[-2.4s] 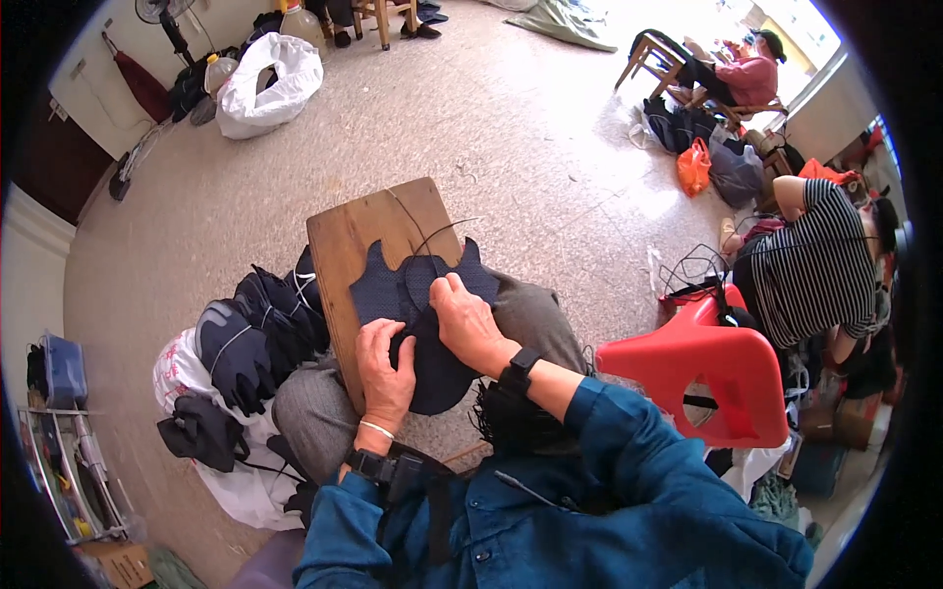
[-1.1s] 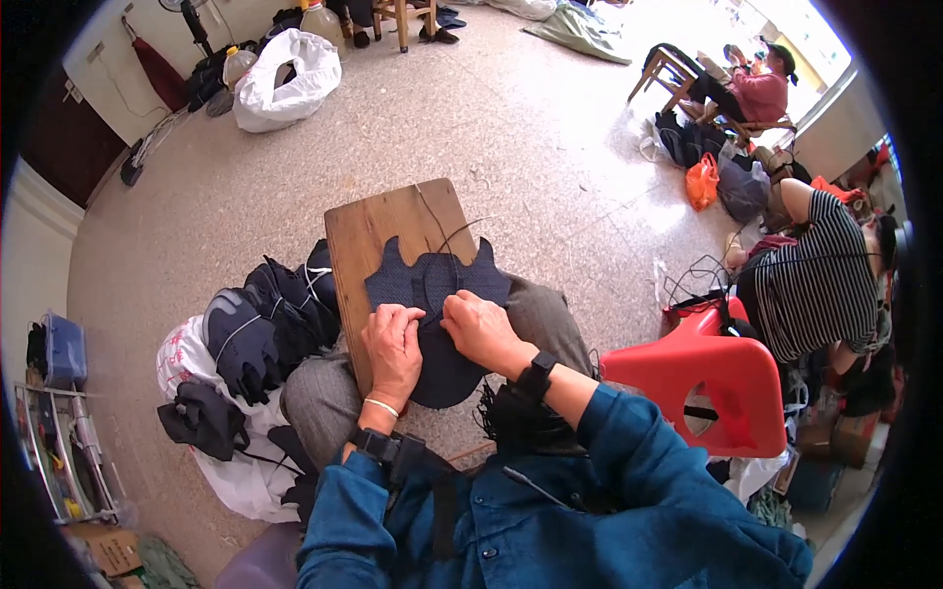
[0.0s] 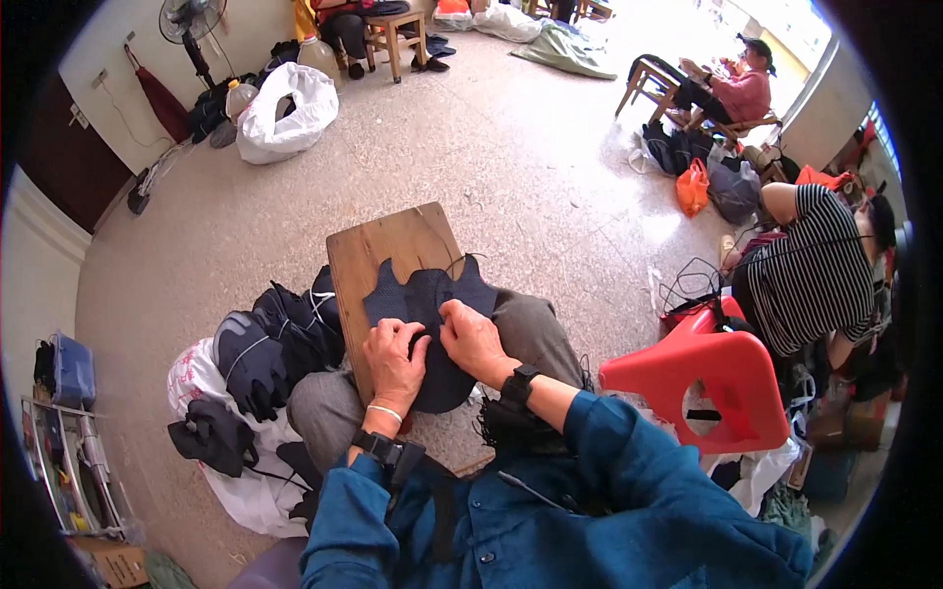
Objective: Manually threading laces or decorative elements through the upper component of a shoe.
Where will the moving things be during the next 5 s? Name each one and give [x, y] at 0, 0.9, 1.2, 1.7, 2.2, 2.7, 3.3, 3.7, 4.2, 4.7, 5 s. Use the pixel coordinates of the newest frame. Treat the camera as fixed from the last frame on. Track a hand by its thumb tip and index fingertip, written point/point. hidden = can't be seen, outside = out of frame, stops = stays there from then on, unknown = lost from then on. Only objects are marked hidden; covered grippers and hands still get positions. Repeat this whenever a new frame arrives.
navy mesh shoe upper: [432, 327] [432, 331] [432, 331] [433, 330] [433, 335] [432, 334] [433, 337] [433, 339] [433, 337] [426, 335] [419, 344]
black shoelace: [438, 292] [430, 315] [432, 314] [431, 322] [437, 308] [425, 309] [426, 314] [425, 315] [432, 309] [419, 316] [414, 331]
left hand: [426, 337]/[420, 327] [425, 325]/[424, 323] [426, 324]/[424, 321] [420, 326]/[421, 321] [420, 325]/[416, 325] [418, 317]/[417, 312] [418, 310]/[419, 308] [411, 312]/[413, 309] [403, 319]/[405, 320] [389, 334]/[395, 329] [393, 345]/[396, 343]
right hand: [443, 322]/[445, 313] [438, 328]/[438, 326] [435, 336]/[438, 330] [436, 335]/[434, 325] [448, 308]/[456, 300] [442, 313]/[448, 310] [442, 326]/[441, 319] [445, 326]/[445, 316] [492, 301]/[489, 286] [500, 291]/[495, 290] [484, 327]/[482, 327]

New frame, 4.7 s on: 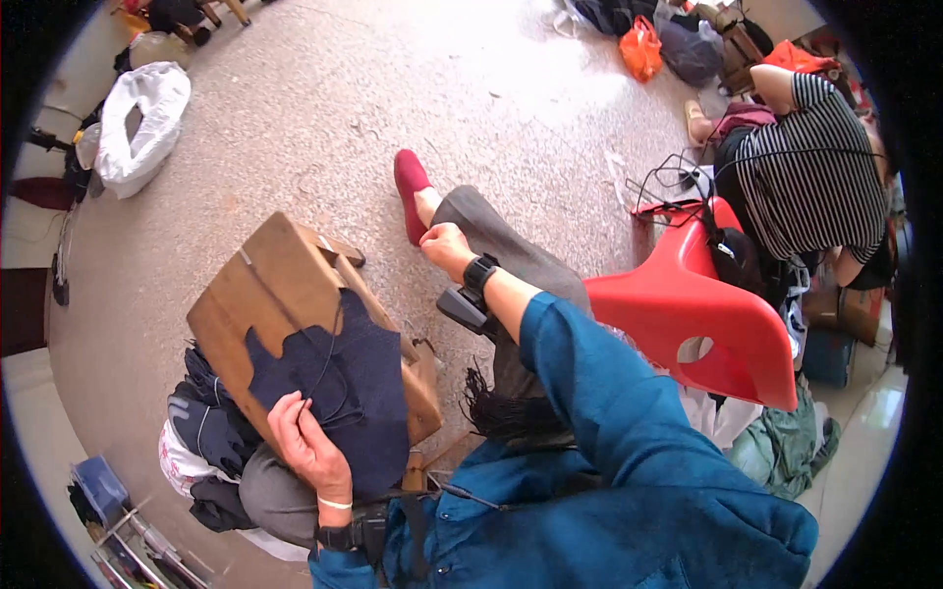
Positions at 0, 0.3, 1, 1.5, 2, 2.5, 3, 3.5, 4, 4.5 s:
navy mesh shoe upper: [342, 389] [340, 400] [338, 418] [348, 435] [336, 441] [342, 446] [344, 444] [342, 440] [335, 446] [334, 457]
black shoelace: [324, 368] [327, 384] [322, 405] [299, 419] [314, 433] [325, 442] [327, 439] [324, 435] [320, 445] hidden
left hand: [301, 410]/[304, 400] [310, 423]/[314, 414] [318, 432]/[321, 424] [321, 434]/[315, 433] [324, 443]/[309, 438] [326, 447]/[316, 445] [314, 446]/[310, 441] [320, 439]/[311, 438] [323, 448]/[311, 443] [333, 459]/[317, 448]
right hand: [425, 246]/[419, 245] [421, 286]/[420, 286] [420, 336]/[426, 334] [442, 332]/[447, 339] [449, 376]/[455, 378] [462, 409]/[469, 410] [468, 366]/[474, 369] [461, 383]/[464, 381] [478, 418]/[475, 420] [438, 361]/[441, 360]

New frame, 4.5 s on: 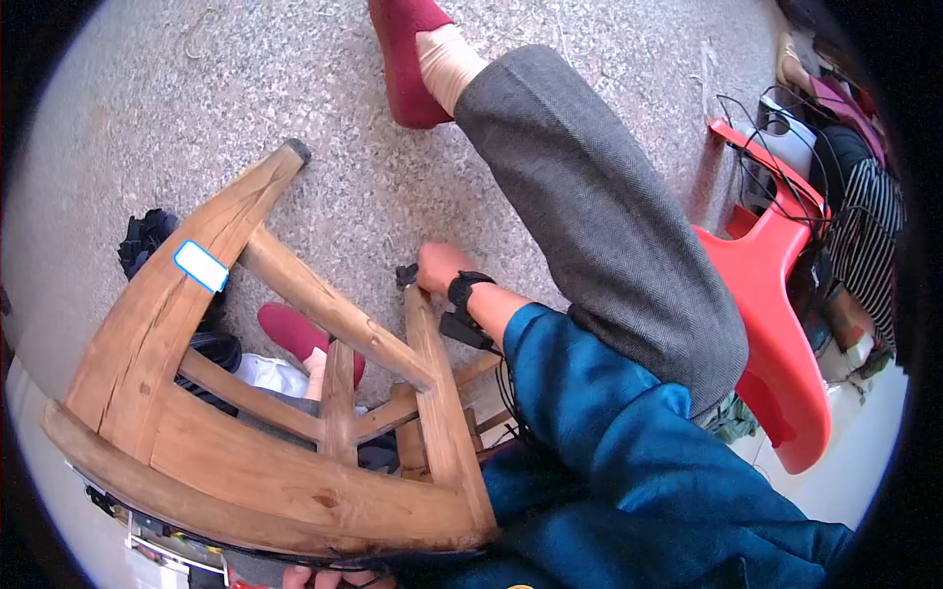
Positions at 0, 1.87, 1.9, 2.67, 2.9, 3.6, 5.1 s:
navy mesh shoe upper: [361, 560] [369, 561] [369, 560] hidden hidden [351, 512] [319, 485]
black shoelace: hidden hidden hidden hidden hidden [323, 495] [297, 487]
left hand: [360, 562]/[337, 556] [354, 566]/[329, 562] [355, 569]/[329, 564] [351, 575]/[331, 565] [349, 569]/[330, 559] [332, 523]/[322, 532] [296, 518]/[288, 520]
right hand: [427, 274]/[430, 269] [362, 271]/[359, 263] [367, 275]/[364, 267] [380, 281]/[379, 281] [388, 257]/[395, 260] [447, 83]/[441, 88] [678, 155]/[659, 140]

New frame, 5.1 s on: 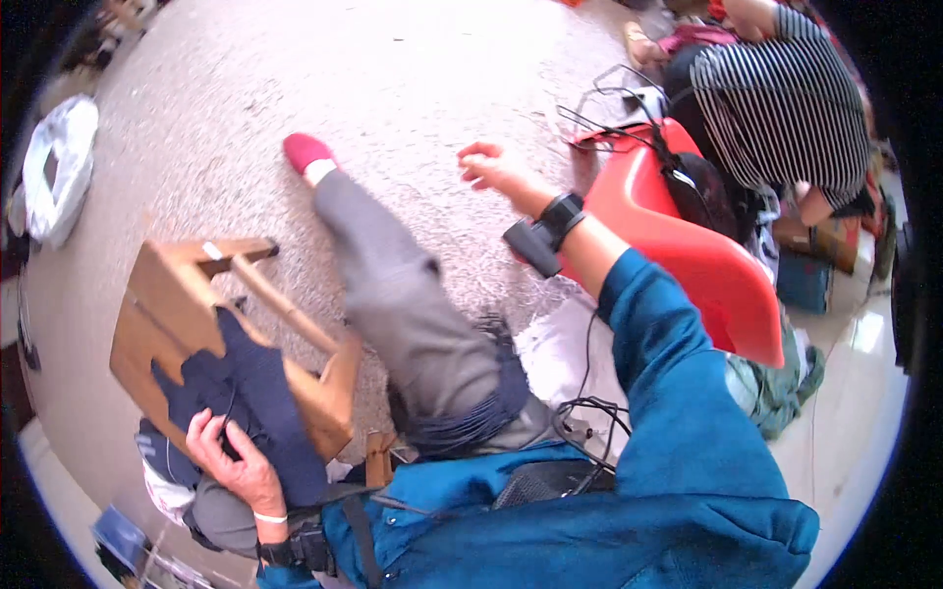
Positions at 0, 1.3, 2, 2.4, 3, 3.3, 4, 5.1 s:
navy mesh shoe upper: [248, 401] [219, 457] [221, 459] [230, 442] [228, 442] [234, 444] [259, 424] [257, 394]
black shoelace: [233, 395] [200, 446] [203, 450] [210, 430] [211, 432] [217, 432] [241, 411] [238, 383]
left hand: [228, 425]/[220, 420] [212, 457]/[200, 444] [215, 454]/[206, 445] [228, 430]/[220, 427] [228, 434]/[220, 433] [231, 439]/[222, 435] [240, 447]/[234, 438] [239, 450]/[213, 425]
right hand: [464, 162]/[456, 162] [449, 324]/[444, 327] [434, 308]/[434, 308] [435, 286]/[435, 284] [470, 256]/[468, 243] [464, 264]/[462, 252] [469, 200]/[465, 180] [268, 310]/[276, 298]

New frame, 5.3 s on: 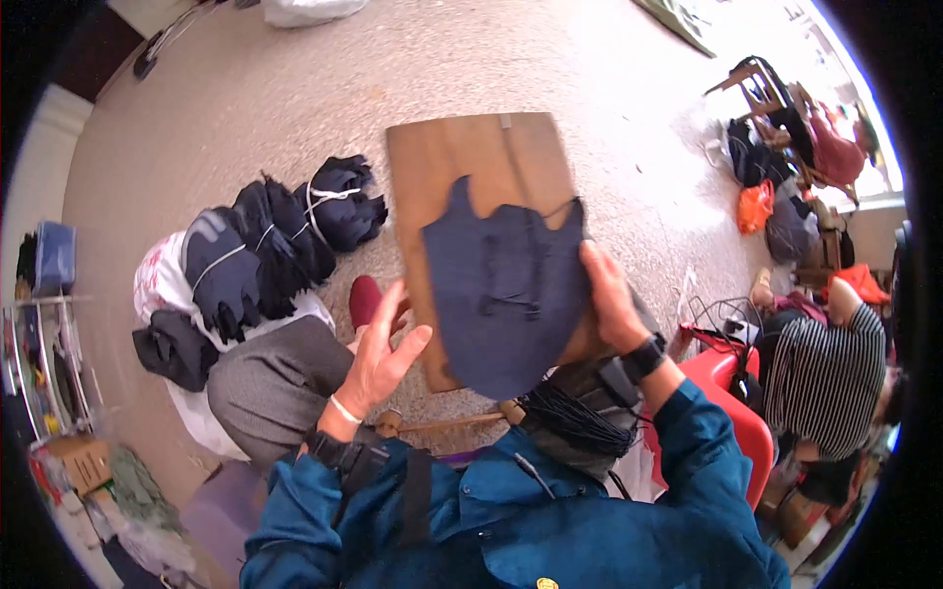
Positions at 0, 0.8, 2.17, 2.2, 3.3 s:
navy mesh shoe upper: [505, 292] [582, 270] [547, 202] [543, 198] [518, 216]
black shoelace: [513, 265] [583, 241] [543, 175] [538, 169] [523, 180]
wooden stool: [491, 228] [550, 220] [517, 179] [515, 174] [482, 237]
left hand: [426, 329]/[403, 277] [383, 353]/[380, 339] [365, 351]/[358, 331] [366, 350]/[358, 330] [286, 360]/[277, 329]
right hand: [585, 244]/[567, 247] [646, 235]/[632, 238] [610, 174]/[603, 166] [607, 166]/[598, 160] [599, 298]/[591, 301]

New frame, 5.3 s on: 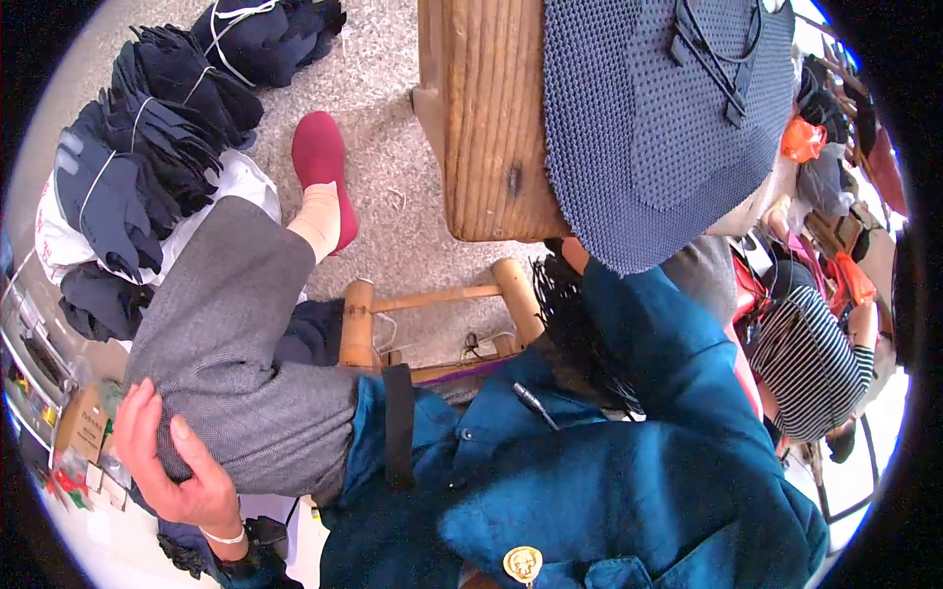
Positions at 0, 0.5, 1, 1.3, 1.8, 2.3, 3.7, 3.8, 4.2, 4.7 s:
left hand: [166, 419]/[147, 395] [169, 412]/[153, 386] [167, 405]/[153, 383] [174, 407]/[158, 385] [173, 411]/[158, 389] [197, 434]/[174, 412] [193, 430]/[183, 408] [195, 428]/[181, 407] [202, 436]/[186, 413] [203, 438]/[192, 422]
right hand: [527, 224]/[521, 211] [507, 214]/[501, 200] [526, 188]/[525, 172] [520, 195]/[516, 177] [522, 202]/[520, 184] [525, 176]/[524, 162] [491, 123]/[490, 116] [485, 143]/[484, 137] [352, 128]/[351, 90] [366, 104]/[365, 65]

